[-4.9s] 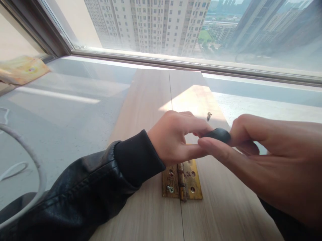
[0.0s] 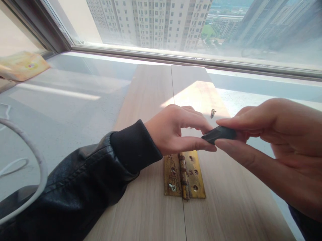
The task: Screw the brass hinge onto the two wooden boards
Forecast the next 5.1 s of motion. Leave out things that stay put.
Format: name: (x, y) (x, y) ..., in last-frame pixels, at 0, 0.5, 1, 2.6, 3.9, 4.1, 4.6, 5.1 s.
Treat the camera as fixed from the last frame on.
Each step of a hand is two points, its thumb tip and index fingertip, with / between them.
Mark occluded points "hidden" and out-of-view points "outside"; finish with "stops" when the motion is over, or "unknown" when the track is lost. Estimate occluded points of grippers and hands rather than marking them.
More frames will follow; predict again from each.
left hand: (215, 148)/(217, 145) (219, 152)/(221, 143) (222, 152)/(214, 145) (224, 152)/(221, 150) (218, 147)/(212, 141) (210, 144)/(210, 142) (211, 144)/(215, 139) (171, 63)/(185, 87)

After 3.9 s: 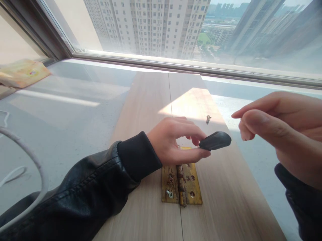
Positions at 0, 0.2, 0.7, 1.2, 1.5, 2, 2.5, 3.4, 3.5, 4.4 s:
black-handled screwdriver: (212, 142) (208, 141) (210, 142) (210, 147) (210, 147) (212, 144) (148, 137) (124, 136) stops
small metal screw: hidden hidden hidden (191, 127) (191, 127) (191, 127) (191, 127) (209, 124) (207, 139) (183, 161)
left hand: (212, 155)/(207, 149) (205, 152)/(206, 150) (207, 152)/(210, 147) (168, 79)/(181, 99) (187, 117)/(198, 114) (217, 163)/(223, 132) (152, 122)/(152, 120) (127, 122)/(128, 120) stops
right hand: (243, 111)/(243, 122) (228, 109)/(236, 120) (212, 142)/(226, 151) (210, 150)/(210, 146) (206, 150)/(212, 145) (202, 149)/(223, 153) (184, 128)/(197, 134) (208, 126)/(208, 130) (208, 138)/(205, 138) (190, 157)/(190, 160)

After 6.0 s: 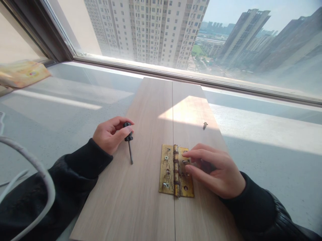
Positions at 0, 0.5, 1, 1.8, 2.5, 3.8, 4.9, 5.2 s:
black-handled screwdriver: (129, 140) (129, 139) (129, 140) (129, 140) (166, 138) (198, 152) stops
left hand: (134, 127)/(133, 125) (134, 127)/(133, 125) (134, 127)/(133, 125) (134, 127)/(133, 125) (172, 132)/(164, 119) (206, 160)/(203, 146) (208, 161)/(205, 152) (205, 166)/(199, 146)
right hand: (188, 164)/(183, 158) (188, 163)/(182, 157) (187, 163)/(182, 158) (188, 160)/(186, 163) (207, 140)/(203, 155) (202, 154)/(194, 146) (207, 152)/(189, 145) (198, 155)/(201, 146)

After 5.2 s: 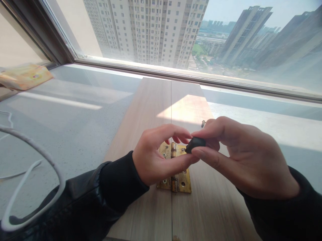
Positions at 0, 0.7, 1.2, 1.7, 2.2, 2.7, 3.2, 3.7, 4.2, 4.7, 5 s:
black-handled screwdriver: (194, 145) (194, 148) (193, 152) (178, 139) (179, 143) (179, 141) (186, 149) (183, 145) (187, 153) (192, 152) (193, 153)
left hand: (199, 160)/(194, 142) (201, 157)/(194, 152) (204, 163)/(197, 149) (191, 150)/(181, 149) (193, 157)/(185, 151) (191, 154)/(180, 150) (190, 158)/(192, 149) (190, 154)/(182, 153) (203, 168)/(186, 151) (199, 161)/(197, 153) (205, 172)/(196, 148)
right hand: (192, 149)/(195, 141) (194, 153)/(185, 142) (189, 158)/(196, 155) (168, 142)/(175, 143) (177, 141)/(180, 145) (172, 144)/(189, 144) (182, 154)/(177, 150) (175, 151)/(177, 143) (182, 163)/(191, 158) (195, 159)/(186, 149) (192, 158)/(197, 152)

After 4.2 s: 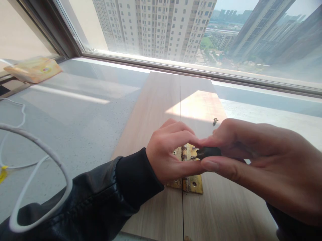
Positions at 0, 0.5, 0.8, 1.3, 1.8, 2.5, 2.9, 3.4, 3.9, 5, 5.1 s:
black-handled screwdriver: (205, 153) (211, 152) (214, 153) (218, 149) (212, 153) (212, 152) (209, 153) (219, 158) (215, 162) (201, 146) (198, 146)
left hand: (225, 170)/(202, 151) (219, 162)/(216, 153) (227, 175)/(215, 148) (225, 156)/(213, 157) (218, 162)/(216, 153) (222, 165)/(209, 160) (222, 163)/(191, 156) (251, 166)/(190, 175) (227, 162)/(197, 169) (213, 135)/(177, 145) (211, 139)/(174, 148)
right hand: (202, 164)/(211, 159) (217, 160)/(206, 149) (213, 159)/(217, 152) (213, 150)/(226, 155) (223, 158)/(210, 153) (209, 155)/(219, 157) (207, 157)/(212, 162) (241, 136)/(239, 147) (245, 135)/(244, 146) (236, 139)/(234, 148) (235, 139)/(233, 148)

